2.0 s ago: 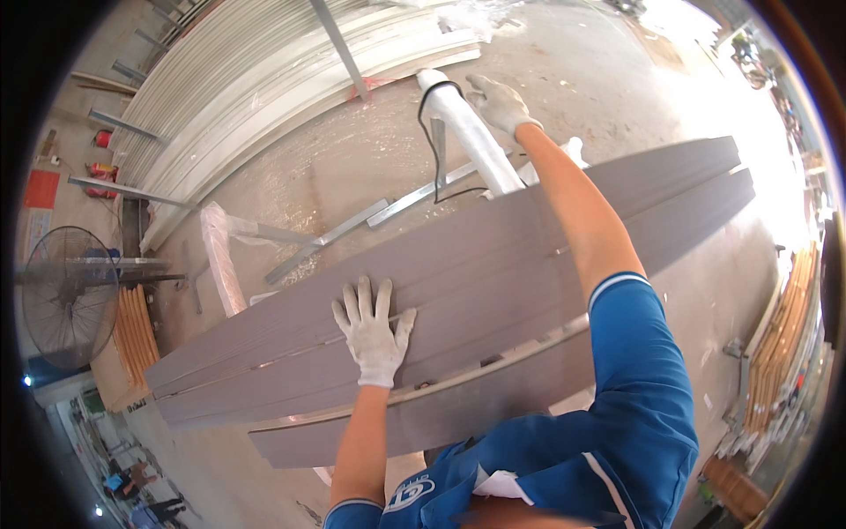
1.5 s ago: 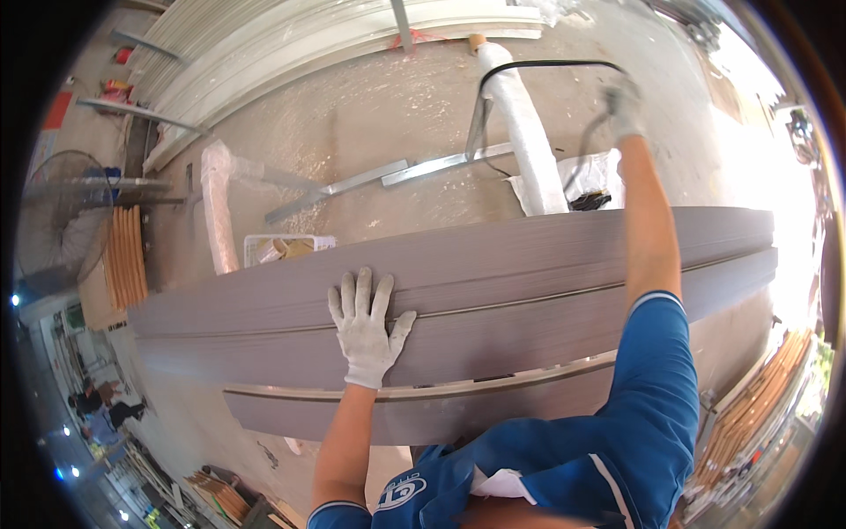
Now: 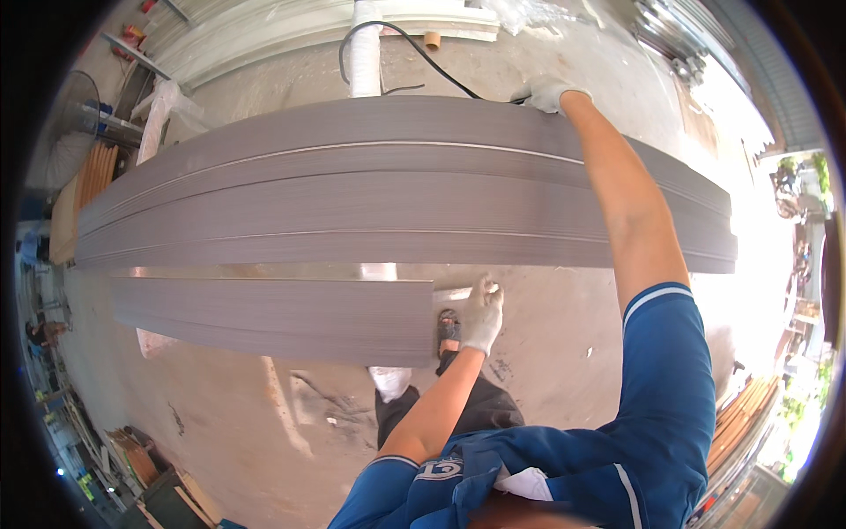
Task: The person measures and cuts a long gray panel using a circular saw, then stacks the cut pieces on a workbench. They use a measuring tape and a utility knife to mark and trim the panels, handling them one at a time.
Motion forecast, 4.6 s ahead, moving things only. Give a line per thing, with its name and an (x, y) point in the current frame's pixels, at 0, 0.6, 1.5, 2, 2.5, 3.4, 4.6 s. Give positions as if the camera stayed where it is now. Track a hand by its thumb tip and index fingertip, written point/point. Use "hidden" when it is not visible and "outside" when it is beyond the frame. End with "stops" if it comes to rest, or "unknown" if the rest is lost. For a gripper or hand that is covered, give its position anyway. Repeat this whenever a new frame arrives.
black rubber seal strip: (420, 50) (377, 73) (480, 346) (471, 393) (339, 429) (331, 431) (338, 439)
left hand: (501, 290)/(494, 282) (498, 230)/(486, 226) (496, 398)/(481, 393) (371, 463)/(370, 464) (340, 447)/(340, 455) (334, 441)/(338, 448) (332, 448)/(335, 451)
right hand: (528, 108)/(514, 102) (514, 129)/(514, 130) (526, 311)/(498, 285) (626, 305)/(624, 288) (465, 452)/(465, 442) (450, 436)/(454, 423) (446, 443)/(441, 434)

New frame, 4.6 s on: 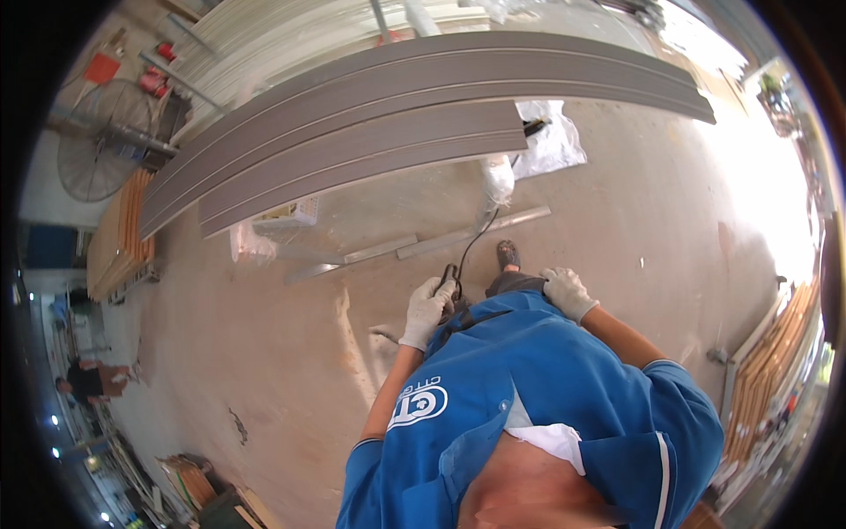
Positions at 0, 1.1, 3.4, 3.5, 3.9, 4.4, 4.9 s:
black rubber seal strip: (457, 270) (474, 248) (578, 154) (571, 159) (568, 134) (520, 36) (387, 68)
short gray panel: (364, 156) (364, 156) (375, 203) (377, 203) (392, 192) (375, 181) (375, 181)
blue utility knife: hidden hidden (543, 211) (541, 210) (565, 189) (528, 126) (460, 40)
left hand: (452, 283)/(454, 292) (471, 266)/(469, 275) (203, 226)/(206, 230) (204, 225)/(206, 230) (209, 215)/(202, 224) (411, 13)/outside (316, 109)/(321, 101)
right hand: (550, 290)/(542, 285) (446, 185)/(427, 160) (573, 161)/(573, 174) (564, 158)/(563, 173) (569, 142)/(570, 154) outside (442, 47)/(444, 43)

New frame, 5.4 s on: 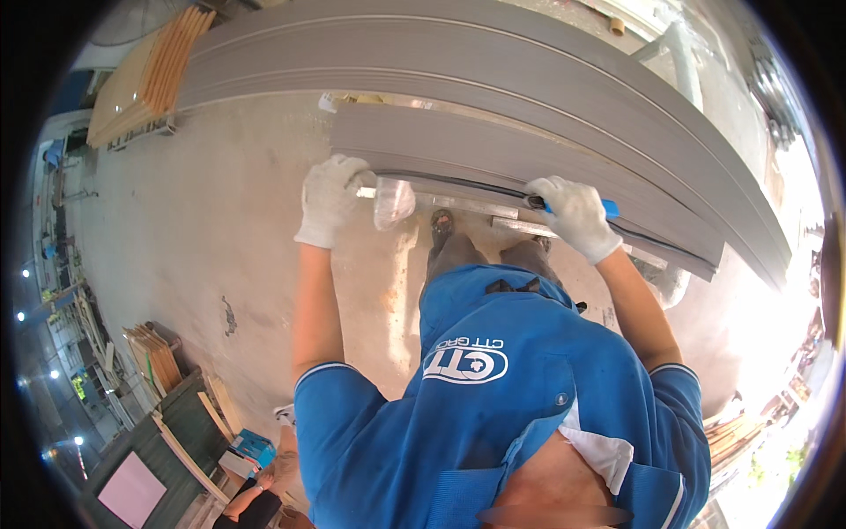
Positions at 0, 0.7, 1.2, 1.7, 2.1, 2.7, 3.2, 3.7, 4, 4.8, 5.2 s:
black rubber seal strip: (516, 193) (460, 165) (440, 165) (452, 171) (433, 163) (448, 164) (474, 169) stops
blue utility knife: (582, 206) (473, 158) (412, 126) (410, 128) (405, 131) (403, 133) (429, 149) (523, 183) (513, 245) (512, 289) (511, 285)
left hand: (362, 172)/(363, 164) (337, 156)/(341, 146) (339, 158)/(346, 146) (337, 151)/(337, 144) (332, 153)/(340, 141) (328, 153)/(323, 152) (341, 144)/(346, 146) (342, 144)/(344, 145) (344, 147)/(344, 145) stops
right hand: (540, 201)/(532, 192) (431, 168)/(425, 150) (379, 151)/(345, 124) (369, 155)/(357, 128) (363, 155)/(354, 130) (353, 153)/(349, 128) (379, 155)/(383, 128) (484, 179)/(493, 163) (530, 197)/(524, 212) (537, 314)/(516, 286) (518, 300)/(510, 271)

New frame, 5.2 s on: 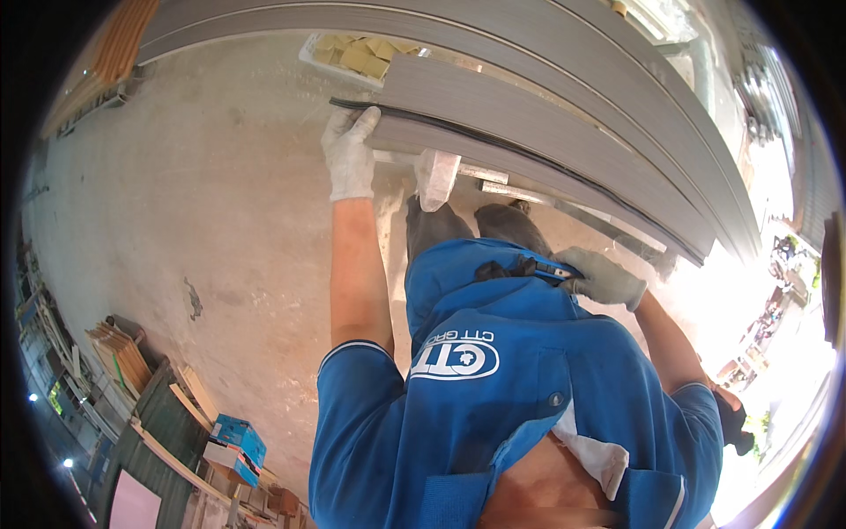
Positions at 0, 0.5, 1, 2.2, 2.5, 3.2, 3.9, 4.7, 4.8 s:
black rubber seal strip: (522, 152) (517, 148) (546, 158) (538, 154) (529, 151) (523, 142) (539, 150) (576, 170) (576, 170)
blue utility knife: (553, 270) (465, 151) (433, 129) (418, 125) (402, 118) (549, 171) (418, 120) (503, 150) (547, 168)
left hand: (374, 111)/(364, 96) (381, 110)/(370, 95) (387, 105)/(375, 91) (382, 105)/(378, 96) (368, 97)/(370, 91) (359, 97)/(359, 89) (371, 93)/(370, 87) (507, 86)/(496, 60) (512, 90)/(500, 66)
right hand: (561, 286)/(550, 255) (475, 166)/(465, 134) (446, 145)/(439, 113) (428, 142)/(409, 114) (417, 138)/(401, 108) (555, 189)/(553, 159) (438, 139)/(424, 111) (524, 182)/(515, 150) (558, 191)/(554, 162)

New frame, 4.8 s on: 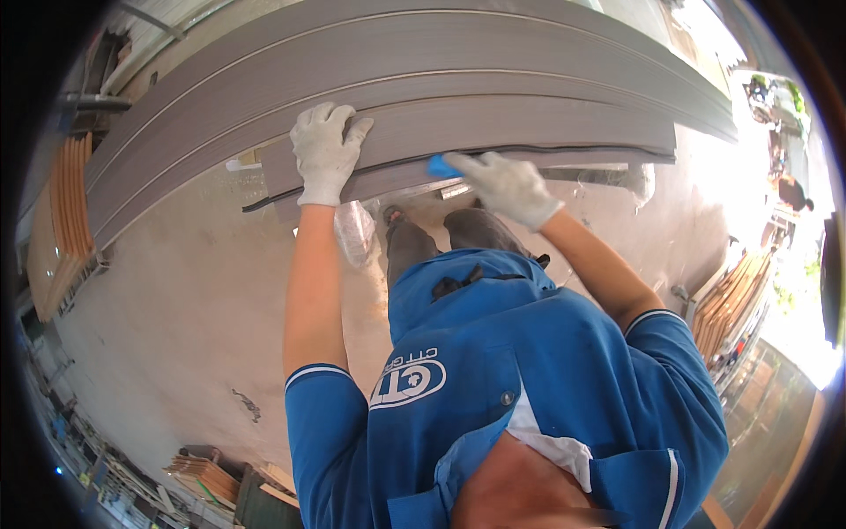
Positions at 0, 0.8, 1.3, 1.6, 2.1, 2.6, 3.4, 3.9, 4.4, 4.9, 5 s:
black rubber seal strip: (469, 151) (505, 153) (485, 152) (482, 154) (505, 158) (493, 159) (467, 169) (478, 176) (501, 171) (522, 161) (528, 160)
blue utility knife: (449, 165) (623, 151) (634, 159) (642, 152) (636, 155) (636, 163) (656, 164) stops
left hand: (372, 121)/(352, 106) (376, 176)/(359, 113) (382, 176)/(362, 112) (377, 178)/(361, 116) (453, 164)/(462, 121) (393, 178)/(386, 121) (368, 181)/(372, 131) (427, 170)/(441, 130) (490, 161)/(506, 129) (522, 154)/(537, 125) (526, 154)/(540, 124)
right hand: (471, 181)/(453, 156) (602, 146)/(605, 159) (620, 142)/(624, 149) (622, 142)/(627, 143) (619, 146)/(624, 149) (623, 147)/(627, 152) (644, 148)/(642, 155) (642, 150)/(640, 159) (641, 151)/(638, 162) stops

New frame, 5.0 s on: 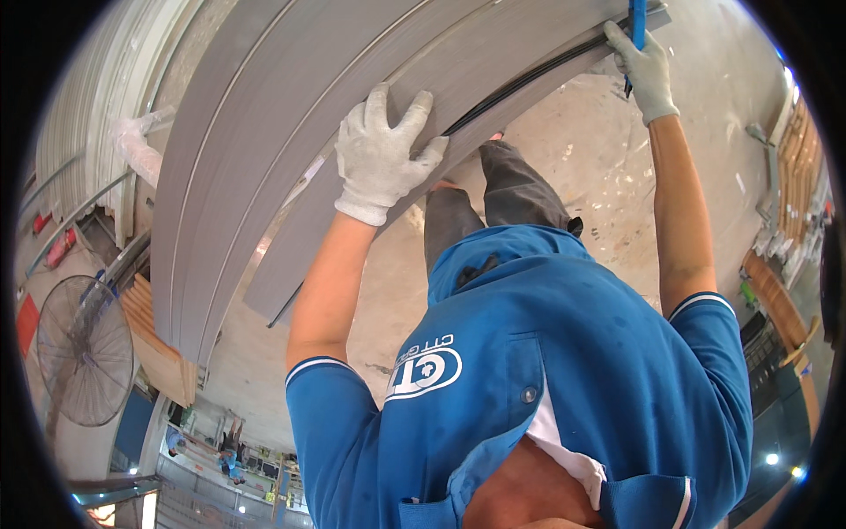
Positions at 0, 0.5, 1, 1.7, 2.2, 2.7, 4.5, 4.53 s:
black rubber seal strip: (456, 127) (481, 94) (481, 102) (493, 84) (521, 54) (538, 43) (555, 35) (556, 33)
blue utility knife: (637, 29) (678, 18) outside (662, 1) outside outside stops
left hand: (434, 143)/(424, 99) (421, 144)/(410, 101) (421, 156)/(408, 111) (501, 83)/(501, 41) (546, 46)/(548, 6) (552, 37)/(546, 1) (632, 12)/outside (632, 11)/outside
right hand: (603, 25)/(612, 41) (655, 5)/(654, 8) outside outside outside stops

